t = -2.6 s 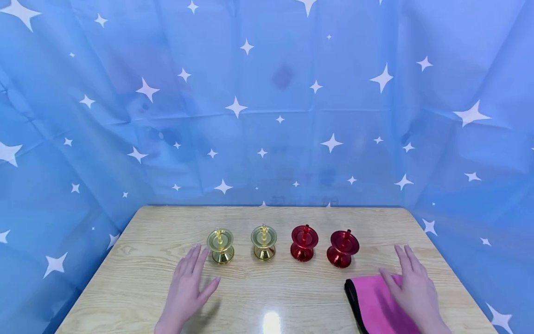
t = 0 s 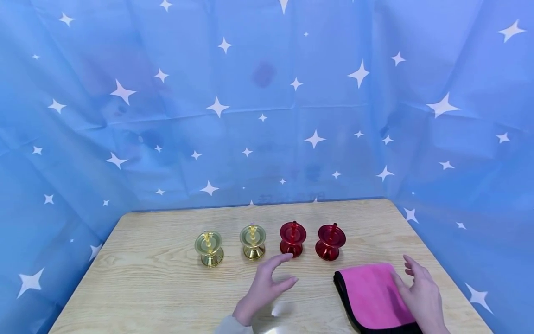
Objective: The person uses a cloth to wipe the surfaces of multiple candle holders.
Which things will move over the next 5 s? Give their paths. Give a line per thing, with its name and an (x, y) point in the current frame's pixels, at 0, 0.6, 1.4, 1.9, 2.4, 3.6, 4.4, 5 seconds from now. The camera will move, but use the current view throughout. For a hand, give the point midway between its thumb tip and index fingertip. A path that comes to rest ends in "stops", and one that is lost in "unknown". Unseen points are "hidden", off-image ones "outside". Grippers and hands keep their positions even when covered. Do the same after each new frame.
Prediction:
red metal candle holder: (330, 241) (330, 241) (330, 241) (330, 241) (330, 240) (335, 240) (326, 235) (316, 236)
left hand: (301, 268) (324, 266) (334, 255) (336, 247) (337, 247) (344, 246) (335, 242) (325, 243)
right hand: (407, 267) (405, 269) (406, 280) (405, 282) (406, 280) (405, 284) (403, 280) (396, 282)

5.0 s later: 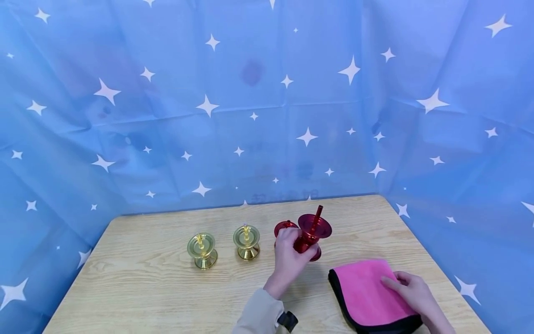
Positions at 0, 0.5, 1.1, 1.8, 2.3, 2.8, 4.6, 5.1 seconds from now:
red metal candle holder: (310, 235) (307, 234) (301, 232) (294, 231) (292, 232) (290, 234) (302, 238) (305, 239)
pink cloth with black trim: (371, 294) (372, 292) (376, 267) (373, 265) (366, 263) (348, 259) hidden (329, 270)
left hand: (319, 242) (315, 241) (310, 237) (306, 234) (303, 234) (298, 238) (305, 241) (309, 241)
right hand: (391, 278) (393, 270) (408, 252) (408, 243) (396, 241) (370, 236) unknown

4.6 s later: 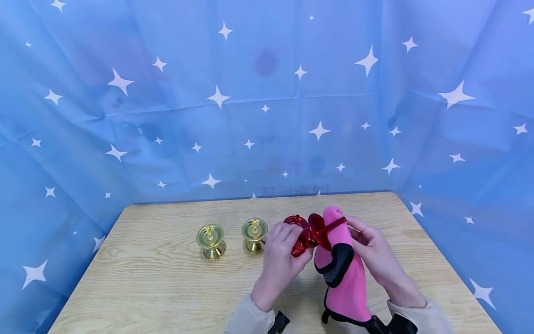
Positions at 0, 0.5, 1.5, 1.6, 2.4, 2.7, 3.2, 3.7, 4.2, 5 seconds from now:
red metal candle holder: (311, 235) (315, 236) (308, 231) (310, 232) (311, 234) (309, 233) (305, 233) (302, 234) (302, 234) (302, 242)
pink cloth with black trim: hidden (338, 268) (336, 268) (337, 268) (339, 267) (348, 260) (331, 266) (326, 257) (335, 270) (317, 243)
left hand: (314, 238) (318, 238) (311, 234) (311, 235) (313, 236) (310, 237) (309, 237) (307, 240) (307, 238) (310, 250)

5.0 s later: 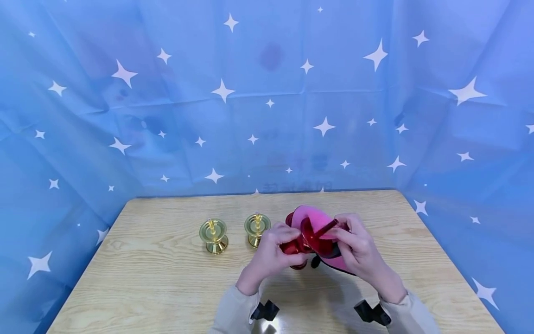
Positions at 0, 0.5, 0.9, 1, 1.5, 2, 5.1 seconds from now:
red metal candle holder: (306, 239) (301, 231) (298, 231) (297, 230) (303, 237) (302, 228) (318, 224)
pink cloth with black trim: (322, 241) (337, 276) (331, 261) (326, 258) (321, 241) (311, 274) (326, 269)
left hand: (314, 247) (306, 236) (305, 235) (305, 237) (310, 244) (311, 234) (310, 237)
right hand: (338, 235) (339, 244) (323, 247) (328, 243) (332, 231) (334, 234) (337, 231)

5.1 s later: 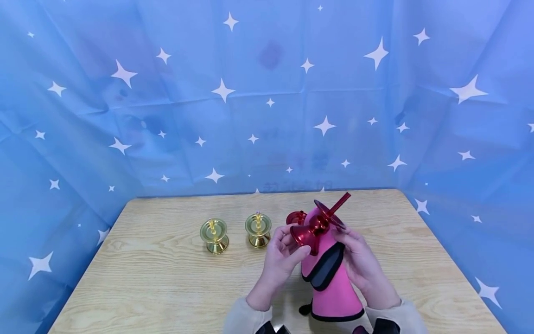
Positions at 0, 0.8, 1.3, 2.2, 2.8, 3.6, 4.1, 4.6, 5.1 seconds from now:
red metal candle holder: (319, 224) (301, 213) (300, 213) (304, 218) (301, 216) (299, 216) (300, 215) (295, 210) (298, 214)
pink cloth with black trim: (327, 269) (314, 266) (316, 278) (317, 270) (316, 277) (316, 265) (313, 278) (306, 278) (306, 279)
left hand: (311, 236) (297, 229) (296, 230) (297, 236) (297, 232) (295, 234) (294, 232) (292, 227) (300, 231)
right hand: (337, 231) (317, 243) (318, 244) (323, 237) (324, 237) (322, 235) (317, 235) (321, 239) (324, 238)

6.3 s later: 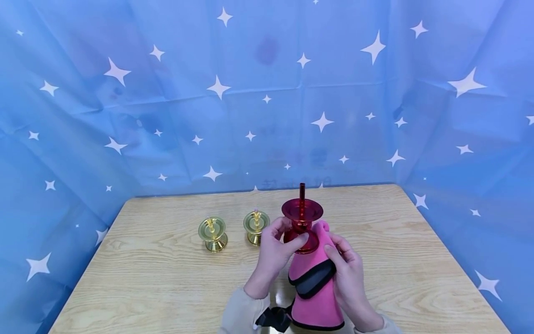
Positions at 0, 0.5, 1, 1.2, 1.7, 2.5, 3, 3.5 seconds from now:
red metal candle holder: (302, 221) (308, 216) (320, 215) (326, 216) (336, 221) (341, 228) (341, 230) (342, 234)
pink cloth with black trim: (315, 277) (338, 274) (352, 274) (355, 276) (365, 279) (369, 286) stops
left hand: (310, 231) (318, 222) (331, 221) (336, 222) (344, 227) (349, 234) stops
right hand: (331, 239) (357, 236) (375, 237) (379, 238) (391, 243) (396, 252) stops

